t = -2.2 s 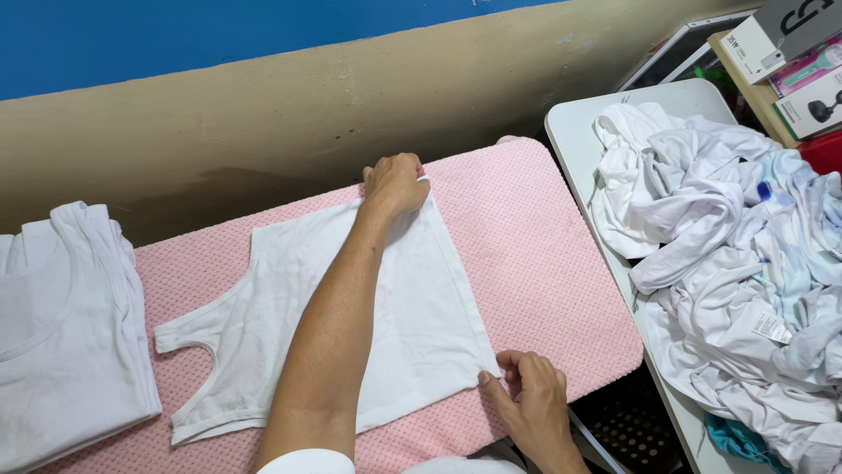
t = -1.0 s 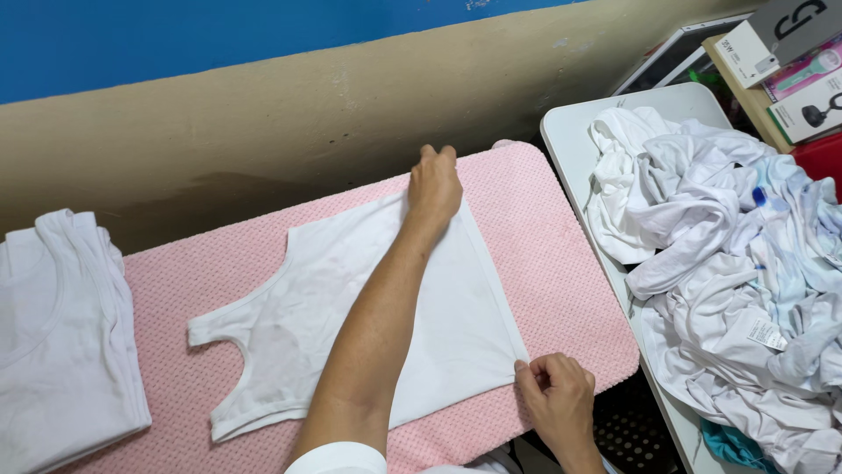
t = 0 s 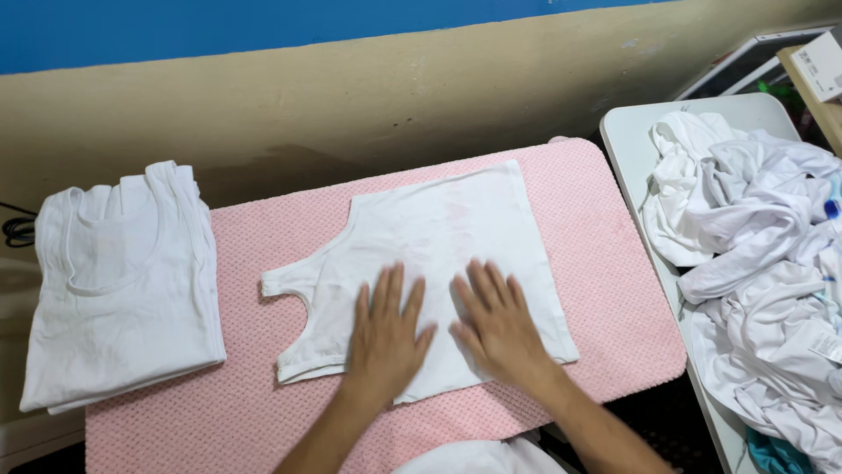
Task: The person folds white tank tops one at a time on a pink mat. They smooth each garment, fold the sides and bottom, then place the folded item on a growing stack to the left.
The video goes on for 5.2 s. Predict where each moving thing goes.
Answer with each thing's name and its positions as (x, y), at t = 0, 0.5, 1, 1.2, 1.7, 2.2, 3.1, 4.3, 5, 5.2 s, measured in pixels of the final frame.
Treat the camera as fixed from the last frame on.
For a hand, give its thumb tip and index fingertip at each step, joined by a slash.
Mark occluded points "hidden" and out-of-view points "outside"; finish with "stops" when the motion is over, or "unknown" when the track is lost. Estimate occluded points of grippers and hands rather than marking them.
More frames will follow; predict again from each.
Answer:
small white tank top: (424, 283) (424, 283) (409, 280) (413, 272) (400, 272) (401, 278) (399, 277) (417, 290) (409, 293) (406, 296)
left hand: (432, 327)/(415, 282) (396, 422)/(399, 380) (389, 378)/(381, 368) (380, 333)/(374, 329) (373, 316)/(361, 296) (370, 333)/(358, 312) (401, 326)/(366, 280) (363, 278)/(367, 271) (371, 282)/(373, 267) (415, 250)/(407, 223)
right hand: (459, 327)/(465, 280) (534, 384)/(526, 338) (560, 352)/(555, 346) (563, 287)/(553, 283) (530, 265)/(534, 249) (534, 273)/(541, 261) (497, 300)/(521, 253) (529, 244)/(523, 237) (517, 238)/(511, 224) (433, 257)/(430, 224)

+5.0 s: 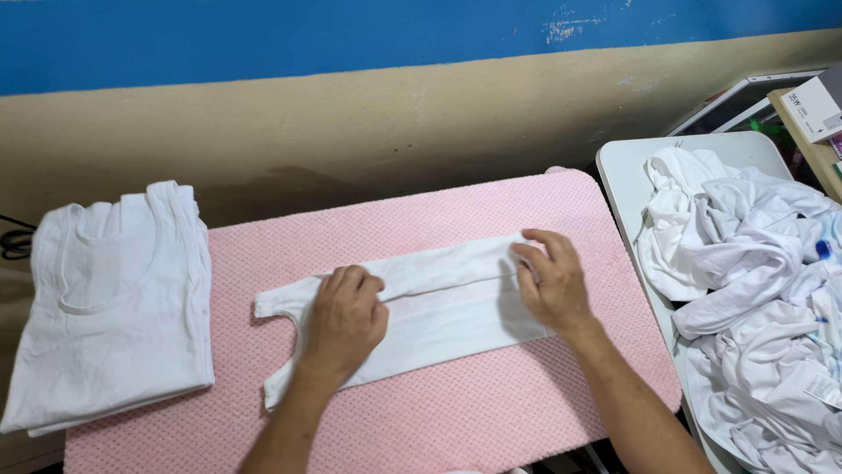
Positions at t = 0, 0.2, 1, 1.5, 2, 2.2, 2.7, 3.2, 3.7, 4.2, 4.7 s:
small white tank top: (410, 316) (407, 319) (407, 319) (408, 315) (404, 318) (379, 327) (357, 332) (346, 330) (336, 332) stops
left hand: (372, 303)/(375, 289) (418, 273)/(410, 246) (285, 288)/(261, 259) (371, 348)/(342, 300) (389, 344)/(374, 316) (432, 296)/(446, 285) (340, 316)/(349, 296) (290, 336)/(265, 298) (364, 314)/(358, 294) (397, 253)/(390, 254) (345, 311)/(326, 270)
right hand: (519, 265)/(513, 250) (435, 280)/(433, 247) (522, 264)/(550, 242) (522, 272)/(544, 277) (519, 266)/(537, 265) (471, 289)/(482, 284) (436, 325)/(439, 312) (415, 336)/(417, 323) (395, 369)/(394, 339) (415, 382)/(412, 371) (346, 344)/(350, 293)

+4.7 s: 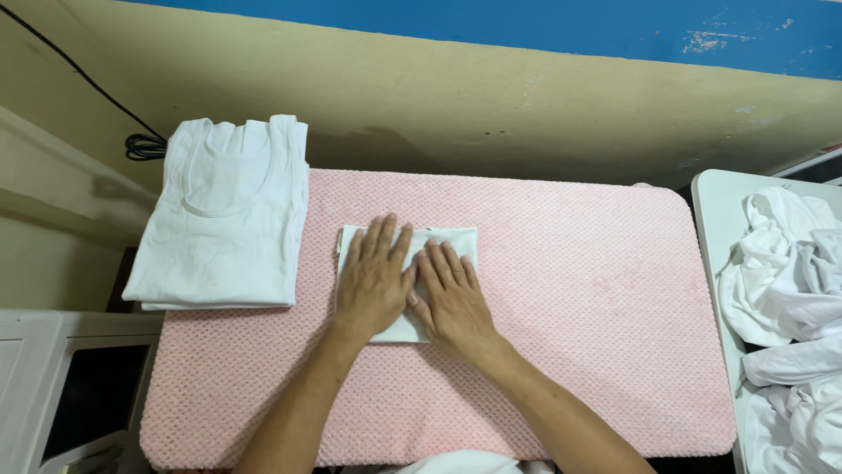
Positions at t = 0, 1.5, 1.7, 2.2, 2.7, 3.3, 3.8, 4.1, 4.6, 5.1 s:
small white tank top: (407, 283) (455, 175) (438, 270) (435, 277) (410, 263) (217, 210) (221, 215) (221, 215) hidden hidden
left hand: (415, 266)/(406, 224) (392, 207)/(393, 199) (379, 321)/(386, 316) (402, 227)/(376, 213) (365, 255)/(359, 245) (186, 154)/(144, 124) (192, 186)/(159, 165) (370, 242)/(362, 217) (761, 354)/(774, 338) outside
right hand: (412, 296)/(424, 250) (528, 229)/(536, 220) (491, 325)/(489, 314) (472, 231)/(491, 225) (468, 228)/(482, 217) (278, 159)/(287, 168) (304, 192)/(324, 174) (391, 255)/(391, 238) outside outside

